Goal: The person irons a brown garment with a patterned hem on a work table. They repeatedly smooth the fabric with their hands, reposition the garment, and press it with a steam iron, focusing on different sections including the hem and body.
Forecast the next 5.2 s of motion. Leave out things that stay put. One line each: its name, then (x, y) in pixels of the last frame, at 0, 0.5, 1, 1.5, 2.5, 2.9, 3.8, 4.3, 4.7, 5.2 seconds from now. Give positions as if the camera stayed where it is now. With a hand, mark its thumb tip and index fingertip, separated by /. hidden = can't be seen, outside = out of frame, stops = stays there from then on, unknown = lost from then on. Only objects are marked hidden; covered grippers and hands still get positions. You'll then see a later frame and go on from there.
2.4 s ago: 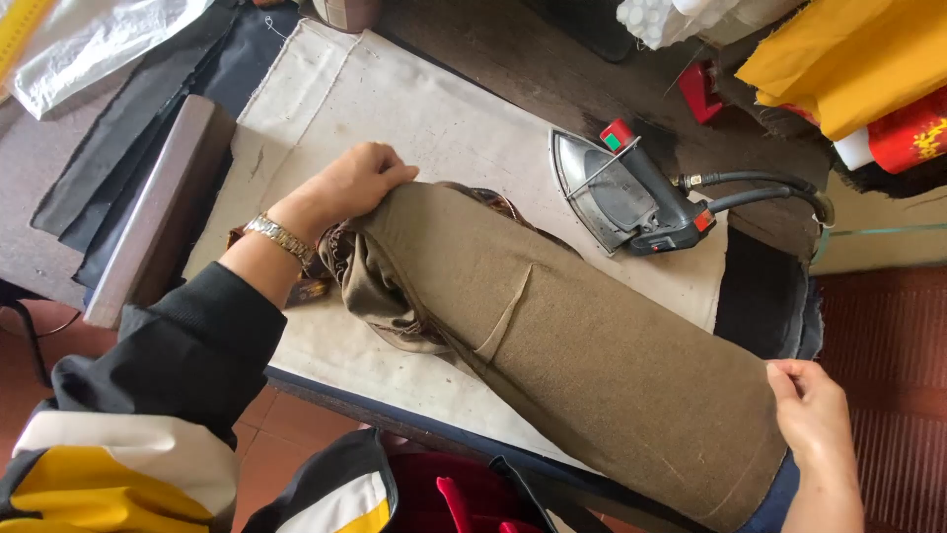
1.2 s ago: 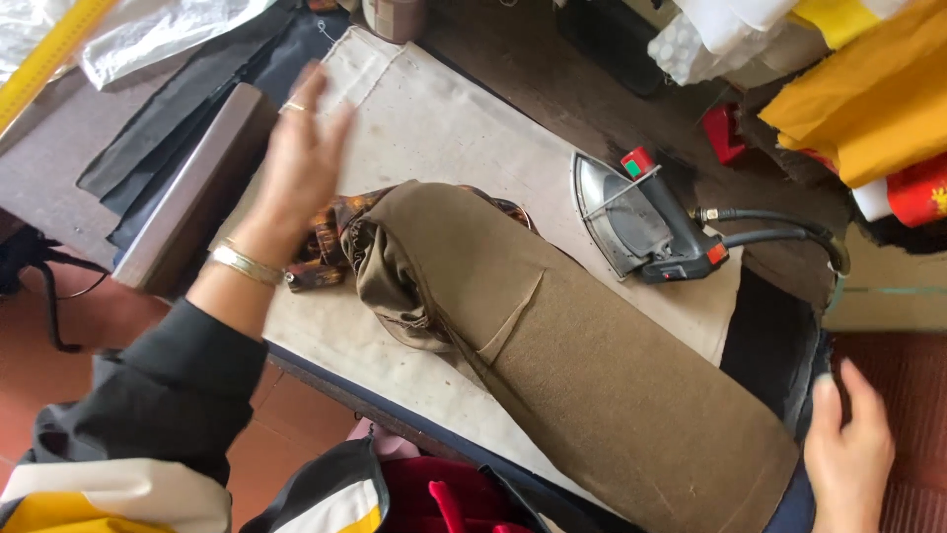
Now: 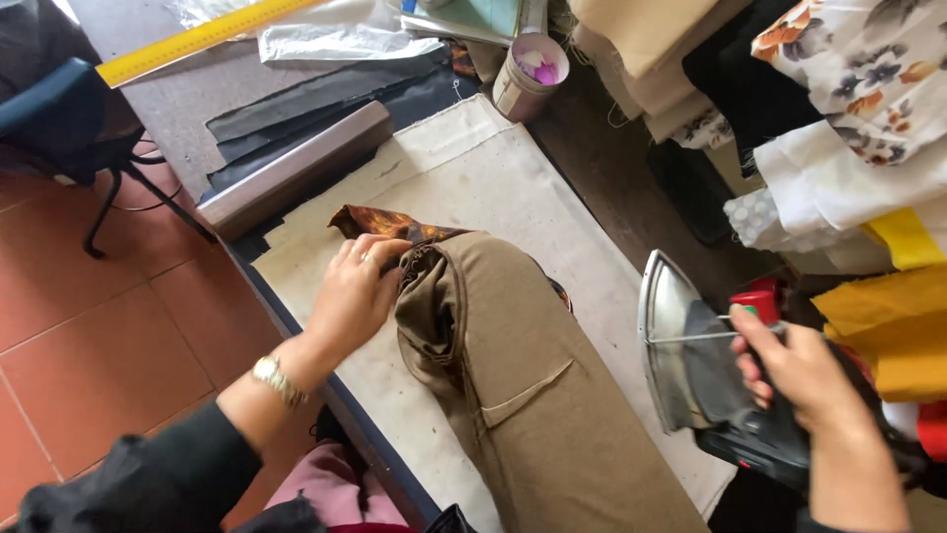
brown garment with patterned trim: (533, 378) (492, 380) (534, 408) (534, 408) (534, 408) (548, 400) (545, 419) (577, 403) (530, 388) (533, 380)
steam iron with red button: (732, 378) (619, 413) (482, 255) (531, 317) (682, 361) stops
left hand: (400, 268)/(404, 246) (424, 311)/(419, 303) (364, 280)/(363, 281) (281, 268)/(297, 278) (272, 335)/(286, 342) (402, 263)/(401, 261) (456, 248)/(459, 254) (467, 142)/(473, 149) (453, 206)/(458, 199) (427, 300)/(461, 256)
right hand: (733, 313)/(738, 352) (614, 365)/(624, 371) (440, 191)/(501, 221) (503, 274)/(570, 295) (681, 303)/(702, 343) (814, 501)/(805, 510) outside outside outside outside

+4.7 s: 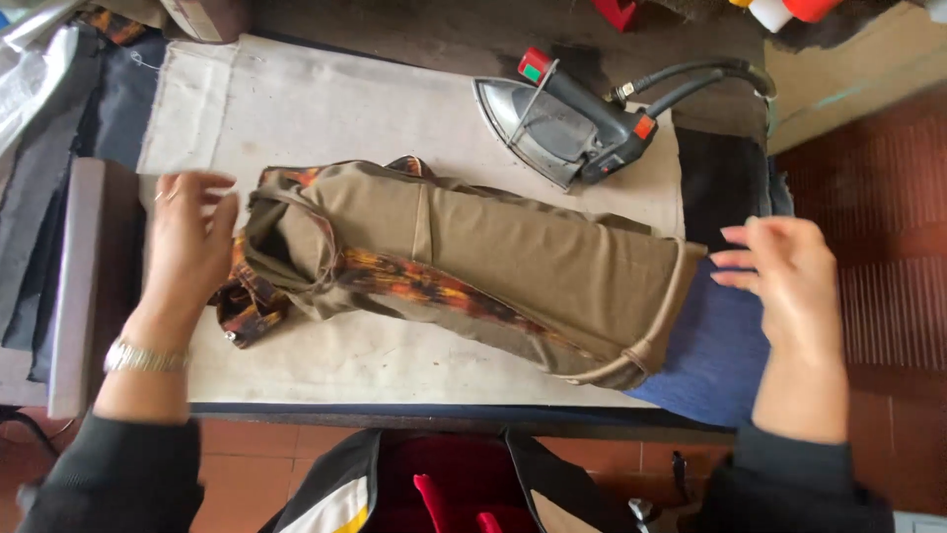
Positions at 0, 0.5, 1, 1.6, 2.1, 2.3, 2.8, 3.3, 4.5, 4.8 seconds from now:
brown garment with patterned trim: (459, 274) (454, 267) (455, 269) (452, 273) (469, 275) (486, 273) (486, 273) (486, 273) (425, 295) (434, 274)
steam iron with red button: (562, 126) (562, 126) (562, 126) (562, 126) (562, 126) (562, 126) (562, 126) (570, 122) (571, 291) (570, 306)
left hand: (228, 198)/(229, 185) (307, 293)/(291, 231) (255, 288)/(261, 246) (277, 232)/(273, 246) (248, 263)/(247, 261) (130, 189)/(133, 187) (218, 180)/(187, 142) (226, 340)/(187, 307) (327, 216)/(319, 188) (328, 213)/(322, 188)
right hand: (753, 223)/(753, 226) (558, 389)/(551, 377) (635, 412)/(608, 407) (681, 349)/(680, 359) (745, 399)/(730, 390) (788, 326)/(786, 295) (765, 301)/(780, 268) (568, 106)/(606, 96) (540, 281)/(588, 284) (557, 308)/(615, 315)

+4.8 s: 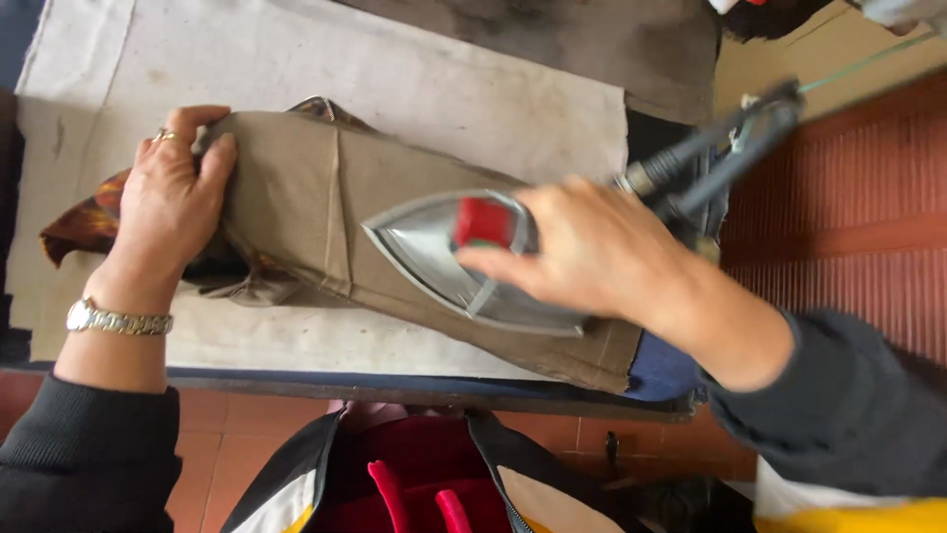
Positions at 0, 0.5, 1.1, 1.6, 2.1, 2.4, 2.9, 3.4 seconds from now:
brown garment with patterned trim: (348, 222) (378, 232) (377, 220) (392, 242) (393, 244) (406, 206) (377, 224) (386, 223)
steam iron with red button: (488, 262) (649, 225) (558, 92) stops
left hand: (226, 144)/(224, 117) (227, 142)/(225, 116) (215, 137)/(216, 102) (134, 118)/(150, 98) (102, 149)/(107, 162) outside (106, 141)/(96, 147) (182, 225)/(166, 186)
right hand: (469, 260)/(529, 270) (639, 167)/(687, 199) (523, 38)/(558, 59) (672, 220)/(681, 247) (657, 257)/(660, 259) (766, 209)/(766, 173) (612, 392)/(586, 406) (488, 355)/(476, 348)

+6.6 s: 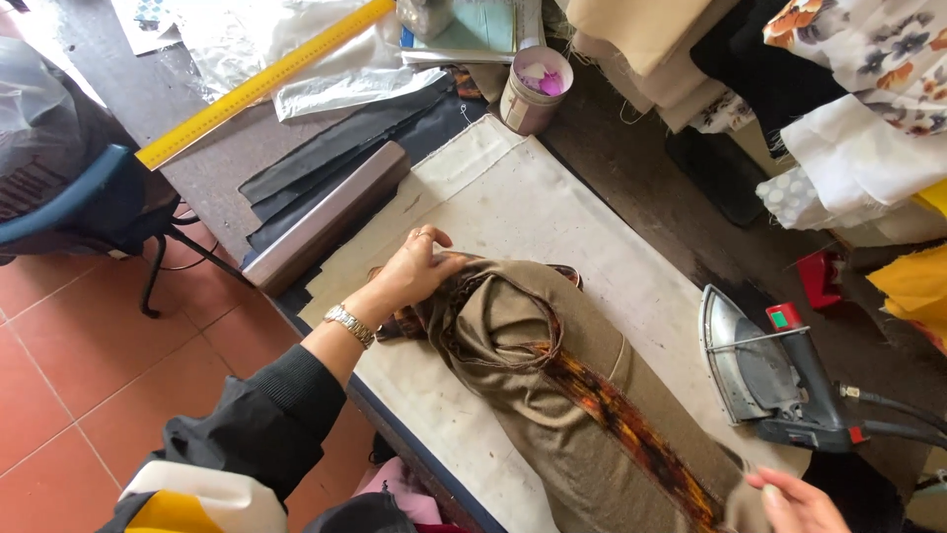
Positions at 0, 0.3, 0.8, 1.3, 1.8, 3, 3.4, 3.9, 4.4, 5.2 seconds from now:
brown garment with patterned trim: (555, 385) (547, 387) (484, 273) (481, 302) (525, 257) (562, 256) (511, 245) (550, 235) (528, 179) (517, 315)
left hand: (465, 260)/(448, 251) (449, 289)/(439, 276) (415, 100)/(431, 57) (487, 209)/(534, 212) (487, 363)/(473, 326) (560, 211)/(569, 202) (610, 287)/(616, 188) (514, 198)/(528, 192) (490, 206)/(482, 186) (544, 430)/(536, 431)

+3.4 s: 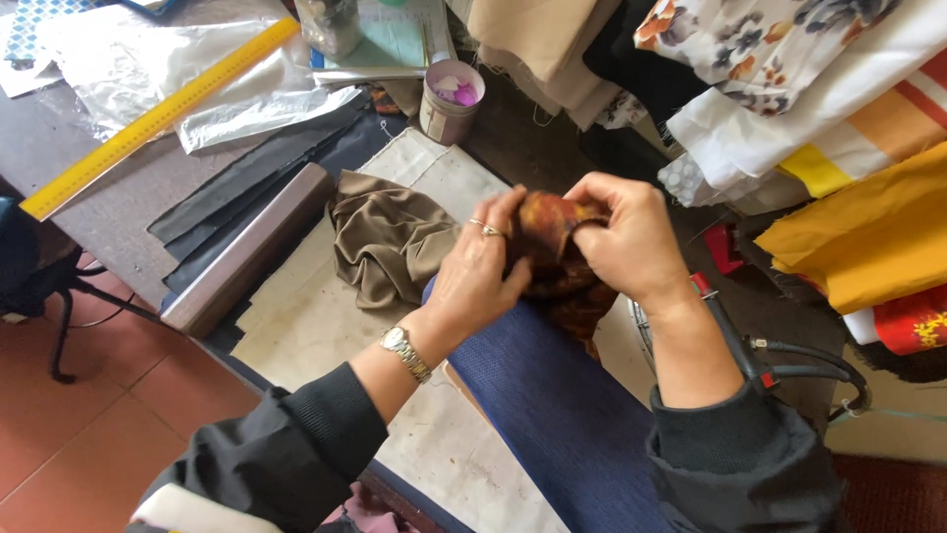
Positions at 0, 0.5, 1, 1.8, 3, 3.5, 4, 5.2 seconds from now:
brown garment with patterned trim: (436, 252) (475, 237) (445, 186) (455, 318) (471, 326) (463, 321) (449, 321) (450, 336)
left hand: (533, 279)/(525, 187) (438, 206)/(451, 199) (411, 217)/(400, 198) (490, 424)/(484, 427) (496, 266)/(468, 279) (456, 261)/(438, 278) (456, 426)/(429, 384) (463, 272)/(447, 273)
right hand: (577, 222)/(557, 211) (576, 232)/(555, 220) (595, 215)/(550, 188) (613, 357)/(591, 343) (612, 358)/(621, 335) (591, 386)/(605, 371) (607, 367)/(589, 331) (498, 295)/(504, 259)

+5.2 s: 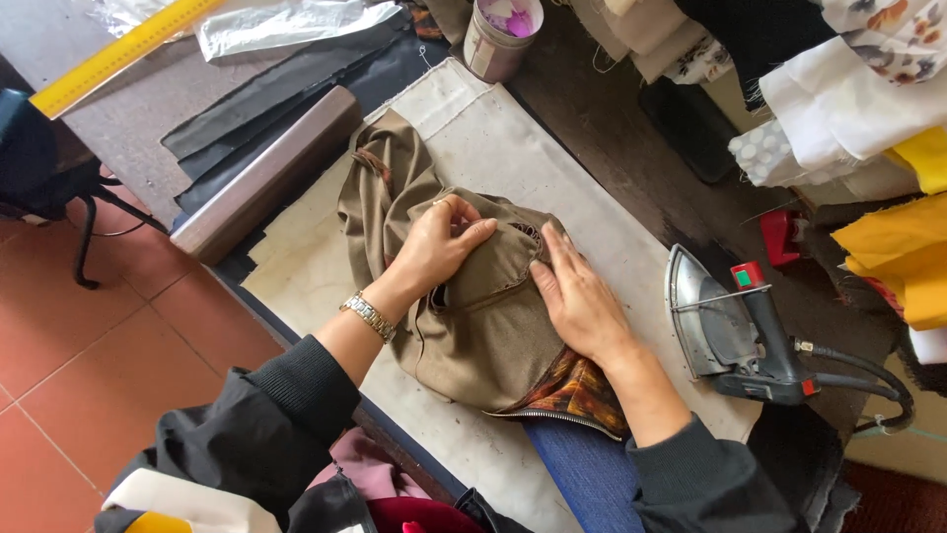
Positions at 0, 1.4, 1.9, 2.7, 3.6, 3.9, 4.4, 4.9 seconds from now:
brown garment with patterned trim: (473, 296) (470, 294) (482, 290) (482, 290) (482, 290) (493, 306) (499, 307) (472, 299)
left hand: (496, 228)/(477, 226) (443, 245)/(434, 258) (520, 367)/(515, 296) (471, 286)/(474, 259) (524, 293)/(536, 249) (465, 248)/(466, 228) (534, 296)/(541, 276) (438, 258)/(438, 255)
right hand: (536, 259)/(544, 219) (535, 260)/(539, 223) (524, 295)/(542, 237) (557, 293)/(578, 244) (535, 306)/(555, 255) (553, 291)/(569, 241) (551, 288)/(550, 274) (522, 292)/(545, 244)

